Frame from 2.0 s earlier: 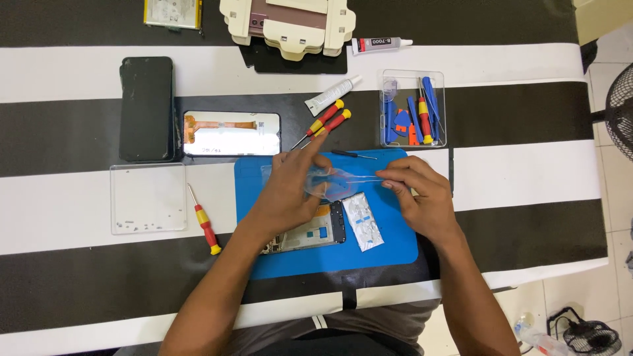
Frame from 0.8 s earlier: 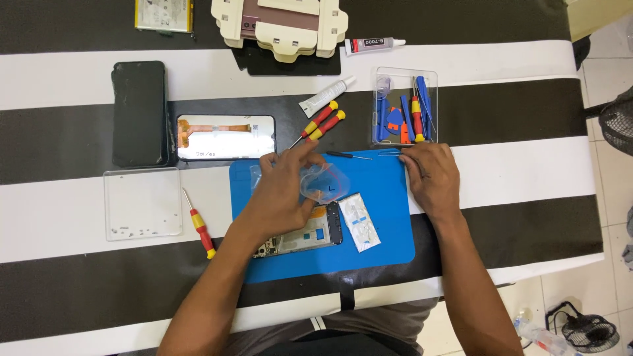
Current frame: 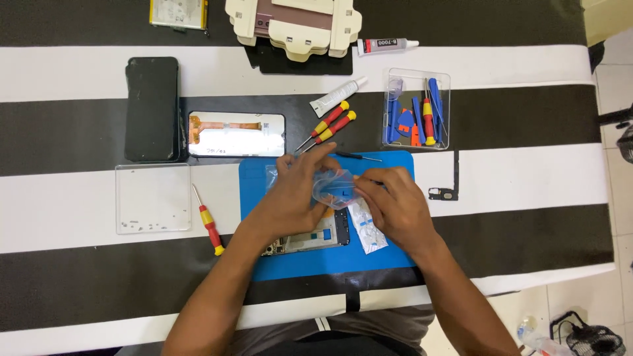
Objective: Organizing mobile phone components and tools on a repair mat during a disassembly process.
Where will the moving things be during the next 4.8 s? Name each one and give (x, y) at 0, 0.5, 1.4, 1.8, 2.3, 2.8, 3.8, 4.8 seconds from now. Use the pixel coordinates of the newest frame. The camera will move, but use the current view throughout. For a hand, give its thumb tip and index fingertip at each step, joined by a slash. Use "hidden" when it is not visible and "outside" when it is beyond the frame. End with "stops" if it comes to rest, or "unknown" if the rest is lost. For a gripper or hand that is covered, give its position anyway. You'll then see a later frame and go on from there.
clear plastic zip bag: (328, 187) (329, 188) (332, 188) (330, 185) (326, 187) (312, 168) (308, 164) (344, 123)
metal tweezers: (362, 181) (365, 180) (366, 182) (363, 182) (371, 184) (358, 172) (371, 154) (448, 117)
left hand: (328, 201)/(336, 147) (327, 200)/(336, 148) (329, 188)/(341, 147) (326, 184)/(336, 142) (333, 197)/(333, 139) (328, 175)/(291, 115) (281, 140)/(279, 148) (306, 182)/(319, 147)
right hand: (360, 187)/(355, 182) (366, 186)/(360, 180) (371, 180)/(364, 182) (378, 182)/(367, 186) (362, 191)/(363, 180) (342, 194)/(346, 170) (337, 152)/(340, 146) (413, 85)/(404, 103)

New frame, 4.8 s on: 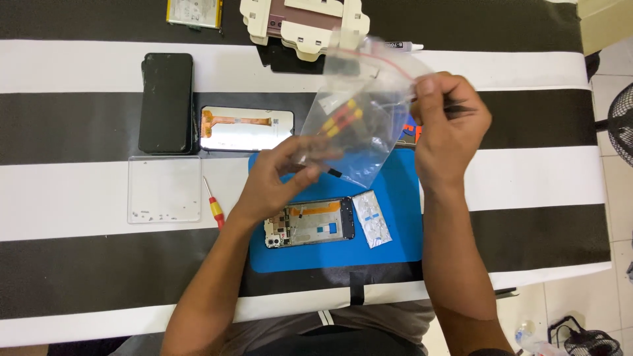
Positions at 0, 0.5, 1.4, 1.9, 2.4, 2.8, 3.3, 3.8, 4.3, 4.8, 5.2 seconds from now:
clear plastic zip bag: (356, 114) (364, 125) (301, 119) (317, 129) (326, 161) (333, 196) (329, 195) (335, 195) (333, 200) (323, 178) (194, 51)
metal tweezers: (455, 109) (447, 93) (401, 151) (410, 156) (413, 148) (390, 150) (374, 160) (376, 152) (400, 162) (391, 166) (396, 141)
left hand: (320, 169)/(331, 138) (339, 189)/(344, 150) (297, 149)/(296, 121) (248, 131)/(262, 107) (285, 137)/(293, 137) (311, 151)/(322, 156) (320, 162)/(329, 172) (320, 156)/(333, 155) (311, 154)/(315, 151) (302, 136)/(305, 147) (148, 40)/(152, 54)
right hand: (422, 78)/(413, 96) (411, 71)/(410, 80) (364, 141)/(363, 136) (373, 145)/(372, 146) (373, 140)/(374, 114) (356, 145)/(356, 147) (342, 164)/(344, 162) (351, 154)/(351, 161) (357, 153)/(363, 167) (358, 154)/(366, 172) (377, 134)/(377, 141)

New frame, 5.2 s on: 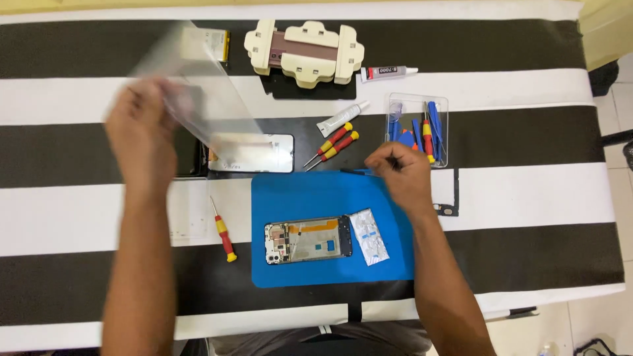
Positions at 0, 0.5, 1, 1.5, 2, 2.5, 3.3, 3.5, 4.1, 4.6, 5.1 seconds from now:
clear plastic zip bag: (198, 89) (118, 24) (193, 57) hidden hidden hidden hidden hidden hidden hidden (194, 79)
metal tweezers: (386, 164) (383, 163) (375, 161) (389, 187) (321, 219) (313, 219) (320, 218) (320, 219) (354, 213) (369, 182) (365, 181)
thin white flex cable strip: hidden hidden (296, 239) (296, 239) (299, 236) (302, 235) (308, 240) (309, 240) (330, 224) (326, 217) (326, 217)
left hand: (158, 83)/(162, 95) (93, 25)/(93, 25) (160, 98)/(182, 60) (290, 268)/(294, 219) (288, 258)/(298, 213) (287, 257)/(299, 209) (279, 239)/(293, 207) (280, 233)/(293, 212) (284, 249)/(285, 214) (269, 208)/(273, 179) (250, 176)/(255, 129)
right hand: (368, 157)/(368, 164) (367, 156)/(369, 162) (363, 167)/(365, 155) (382, 188)/(380, 182) (318, 230)/(313, 227) (316, 225)/(310, 228) (327, 226)/(322, 229) (327, 226)/(322, 229) (351, 214)/(346, 213) (366, 186)/(363, 181) (363, 188)/(362, 176)

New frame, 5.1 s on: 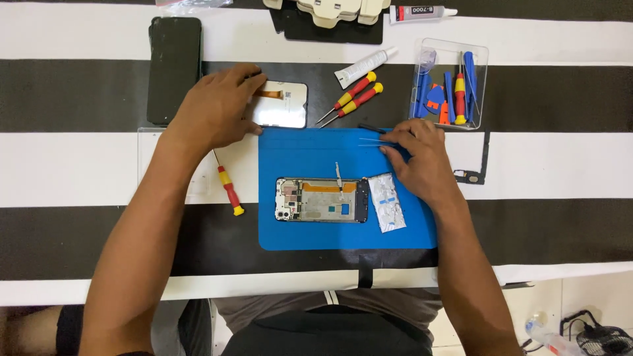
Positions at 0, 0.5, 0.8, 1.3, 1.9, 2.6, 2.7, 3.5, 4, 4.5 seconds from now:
metal tweezers: (386, 142) (382, 144) (381, 144) (375, 145) (362, 138) stops
thin white flex cable strip: (339, 180) (339, 180) (339, 180) (339, 180) (344, 188) (350, 179) (351, 176) (332, 176) (318, 163) (304, 157)
left hand: (256, 133)/(263, 77) (254, 133)/(260, 76) (258, 133)/(263, 73) (274, 137)/(274, 85) (300, 183)/(300, 174) (303, 184)/(304, 180) (300, 176)/(301, 172) (313, 190)/(320, 183) (303, 171)/(304, 172) (286, 161)/(288, 158)
right hand: (382, 150)/(381, 137) (381, 150)/(380, 138) (381, 151)/(381, 137) (363, 164)/(358, 151) (346, 178)/(342, 173) (362, 165)/(360, 160) (365, 163)/(363, 160) (345, 153)/(342, 160) (333, 152)/(332, 152) (324, 156)/(318, 154)

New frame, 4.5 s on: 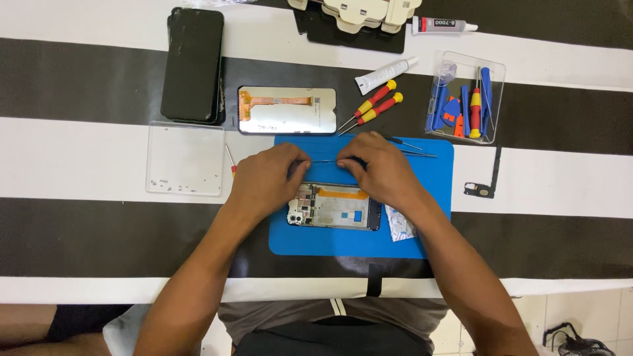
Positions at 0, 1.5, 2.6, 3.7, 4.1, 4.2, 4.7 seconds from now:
metal tweezers: (413, 153) (413, 153) (413, 153) (424, 146) (423, 148) (426, 153) (474, 152)
left hand: (305, 164)/(305, 161) (304, 171)/(306, 164) (306, 165)/(307, 154) (301, 153)/(307, 144) (287, 143)/(291, 134) (284, 141)/(286, 133) (283, 141)/(285, 134)
right hand: (343, 161)/(338, 159) (345, 168)/(340, 162) (336, 180)/(336, 175) (432, 157)/(428, 150) (424, 170)/(423, 163) (423, 170)/(423, 167) (468, 166)/(465, 163)

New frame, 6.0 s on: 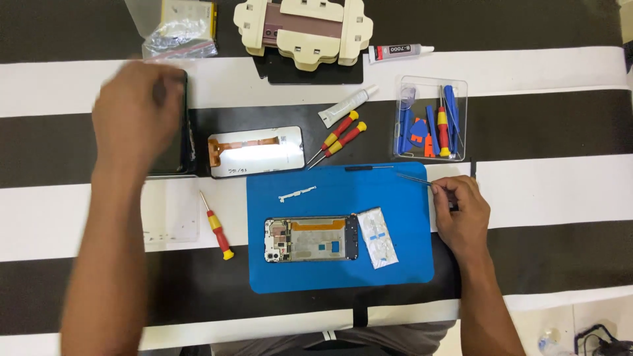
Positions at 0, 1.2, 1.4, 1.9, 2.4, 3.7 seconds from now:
clear plastic zip bag: (174, 32) (180, 94) (234, 121) (296, 168) (296, 171) (299, 199)
left hand: (174, 88)/(178, 74) (176, 73)/(176, 74) (217, 118)/(220, 111) (301, 187)/(306, 179) (307, 187)/(310, 179) (317, 190)/(305, 199)

